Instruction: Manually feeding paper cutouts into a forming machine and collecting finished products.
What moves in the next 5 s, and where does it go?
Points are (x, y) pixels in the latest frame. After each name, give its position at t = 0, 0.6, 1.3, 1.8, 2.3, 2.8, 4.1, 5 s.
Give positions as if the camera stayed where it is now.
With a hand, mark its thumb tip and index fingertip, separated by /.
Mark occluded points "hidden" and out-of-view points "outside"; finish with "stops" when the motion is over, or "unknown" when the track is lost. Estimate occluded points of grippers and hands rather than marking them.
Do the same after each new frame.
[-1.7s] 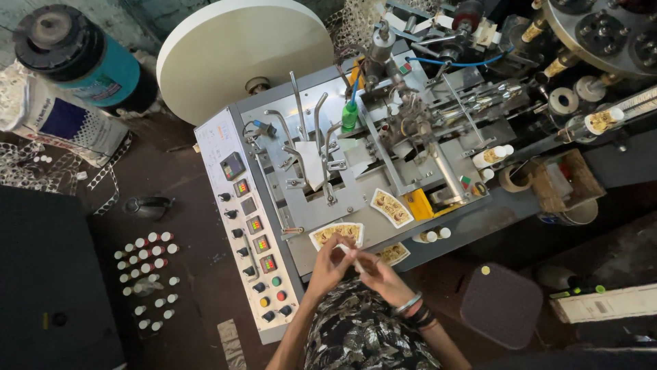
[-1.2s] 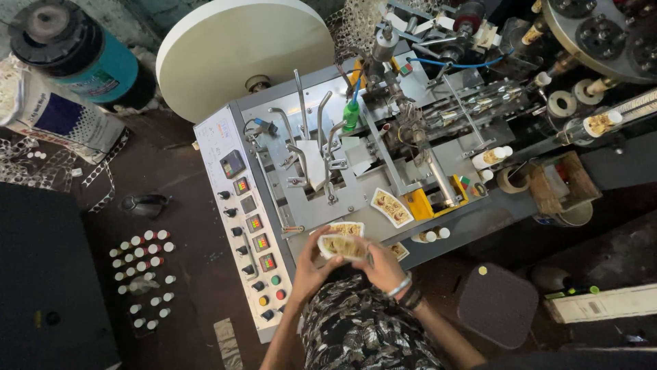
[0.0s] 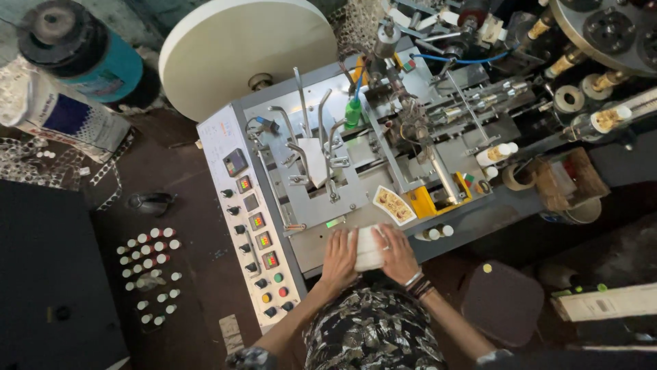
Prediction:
thick stack of paper cup blanks: (368, 249) (383, 237) (373, 236) (378, 239) (375, 241) (372, 238) (383, 269) (368, 247)
left hand: (357, 264)/(354, 228) (382, 251)/(373, 216) (376, 250)/(366, 213) (374, 248)/(360, 212) (372, 250)/(360, 214) (374, 250)/(362, 213) (379, 264)/(376, 231) (393, 257)/(384, 231)
right hand: (374, 261)/(372, 229) (386, 258)/(406, 223) (381, 250)/(399, 213) (390, 243)/(408, 201) (384, 234)/(400, 203) (363, 254)/(382, 213) (387, 288)/(382, 270) (366, 278)/(375, 258)

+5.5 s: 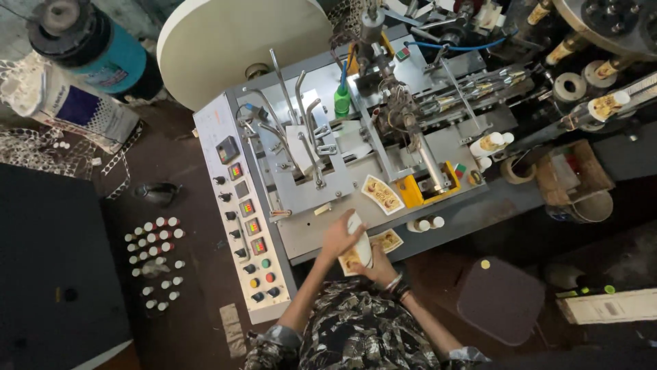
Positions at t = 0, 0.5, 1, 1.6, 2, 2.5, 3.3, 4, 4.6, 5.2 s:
thick stack of paper cup blanks: (357, 243) (305, 271) (344, 245) (343, 231) (343, 230) (361, 225) (366, 251) (289, 81) (293, 138) (296, 135)
left hand: (363, 224)/(349, 205) (324, 223)/(346, 229) (337, 282)/(337, 224) (341, 253)/(323, 216) (340, 250)/(324, 216) (370, 241)/(347, 206) (351, 254)/(348, 219) (231, 24)/(258, 23) (278, 112)/(286, 117) (301, 172)/(298, 170)
right hand: (353, 264)/(361, 244) (326, 305)/(326, 252) (352, 265)/(358, 226) (363, 247)/(362, 221) (365, 247)/(353, 218) (364, 254)/(379, 211) (414, 238)/(379, 249) (319, 110)/(309, 94) (309, 146)/(309, 150) (411, 262)/(405, 262)

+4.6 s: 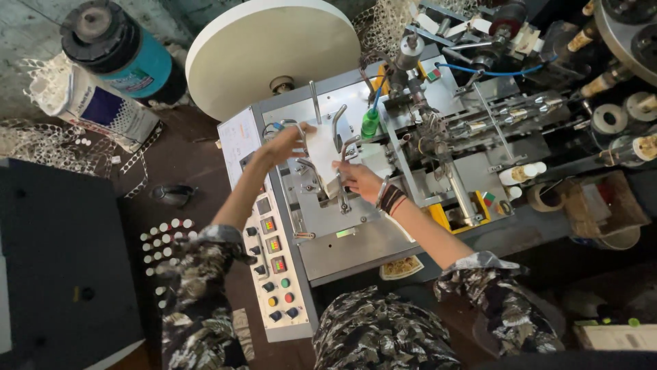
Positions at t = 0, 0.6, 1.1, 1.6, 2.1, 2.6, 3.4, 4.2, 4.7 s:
green bottle with blue nozzle: (370, 123) (370, 123) (370, 123) (370, 123) (380, 111) (389, 178) (395, 174) (373, 106) (371, 116)
left hand: (309, 131)/(316, 135) (330, 192)/(326, 189) (335, 190)/(330, 194) (384, 142)/(358, 123) (391, 118)/(373, 106) (400, 173)/(384, 164) (403, 169)/(389, 167) (382, 110)/(368, 94) (408, 224)/(401, 194)
right hand: (340, 167)/(339, 169) (436, 286)/(429, 284) (429, 253)/(427, 246) (406, 227)/(420, 214) (409, 227)/(423, 212) (408, 226)/(422, 210) (409, 225)/(423, 210) (414, 224)/(427, 211) (415, 249)/(419, 227)

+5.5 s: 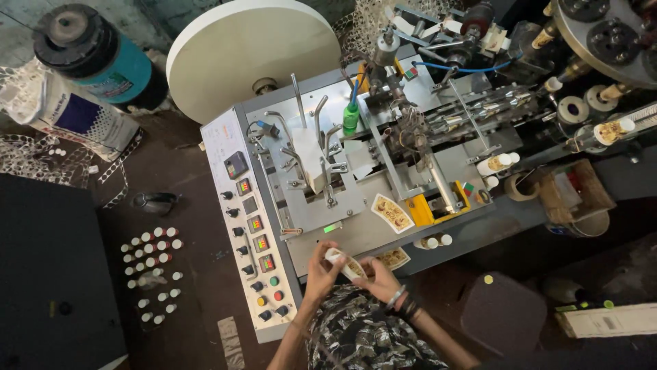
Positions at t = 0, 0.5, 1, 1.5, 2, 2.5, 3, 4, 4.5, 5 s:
small stack of printed cup blanks: (392, 214) (392, 214) (389, 232) (379, 257) (357, 265) (312, 268) (332, 268) (339, 245) stops
thin bunch of printed cup blanks: (346, 264) (336, 247) (336, 243) (335, 243) (335, 243) (337, 249) (339, 242) hidden hidden hidden
left hand: (345, 259)/(337, 248) (328, 261)/(316, 240) (336, 256)/(325, 237) (383, 266)/(380, 233) (362, 262)/(355, 248) (312, 266)/(291, 253) (328, 262)/(316, 246) (332, 263)/(316, 236) (332, 261)/(314, 235) (331, 267)/(312, 246)
right hand: (353, 281)/(354, 262) (352, 251)/(352, 226) (389, 248)/(401, 230) (383, 278)/(384, 257) (364, 285)/(366, 264) (347, 269)/(349, 238) (348, 278)/(350, 257) (351, 254)/(366, 229) (400, 263)/(403, 264) (393, 263)/(392, 268)

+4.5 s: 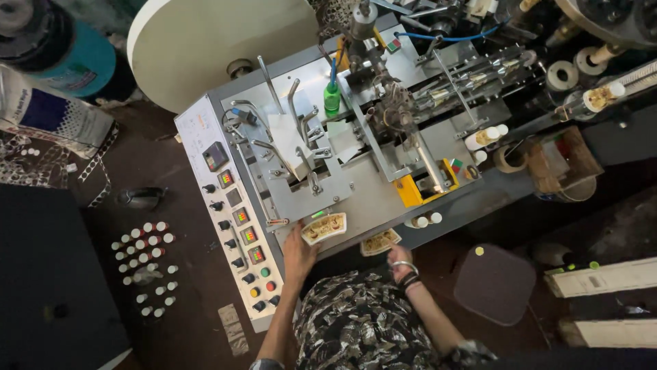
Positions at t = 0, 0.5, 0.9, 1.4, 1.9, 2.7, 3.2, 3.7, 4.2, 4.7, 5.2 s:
thick stack of printed cup blanks: (380, 243) (391, 242) (407, 251) (384, 297) (346, 290) (398, 260) (386, 223) (409, 227) (392, 233) (394, 244) (397, 247)
left hand: (321, 246)/(300, 222) (320, 252)/(298, 233) (329, 248)/(318, 231) (359, 232)/(375, 229) (357, 229)/(372, 227) (370, 234)/(382, 226) (359, 208)/(354, 198) (350, 206)/(379, 206) (346, 208)/(373, 206) (356, 219)/(378, 218) (363, 220)/(390, 221)
right hand: (390, 242)/(393, 242) (383, 242)/(383, 247) (395, 245)/(391, 246) (371, 259)/(390, 237) (363, 256)/(368, 216) (409, 228)/(405, 196) (423, 237)/(401, 221) (399, 261)/(401, 240) (403, 258)/(402, 244) (404, 253)/(401, 239) (415, 254)/(408, 246)

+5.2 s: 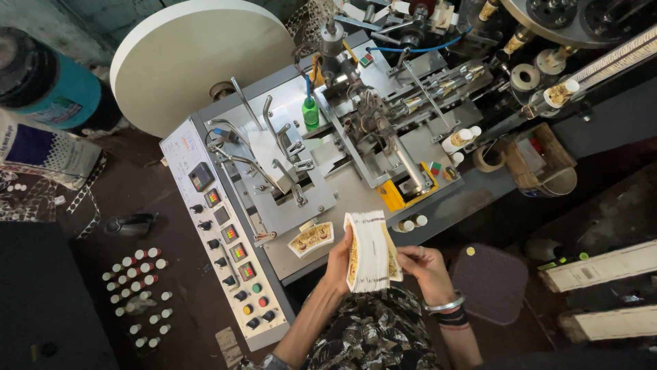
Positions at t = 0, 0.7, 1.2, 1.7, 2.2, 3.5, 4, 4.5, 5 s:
thick stack of printed cup blanks: (370, 252) (371, 250) (372, 253) (372, 238) (372, 213) stops
thin bunch of printed cup blanks: hidden hidden hidden hidden hidden (349, 257) (343, 257) (316, 243) hidden
left hand: (347, 228)/(373, 227) (351, 229)/(375, 229) (355, 231)/(374, 229) (371, 220)/(376, 218) (367, 204)/(357, 202) (350, 256)/(342, 226) (346, 251)/(340, 244) (316, 261)/(301, 239) (314, 257)/(295, 237)
right hand: (400, 258)/(394, 250) (402, 257)/(395, 252) (398, 255)/(392, 252) (396, 240)/(394, 232) (375, 231)/(385, 212) (360, 287)/(357, 264) (354, 272)/(353, 253) (333, 255)/(329, 233) (378, 230)/(384, 210)

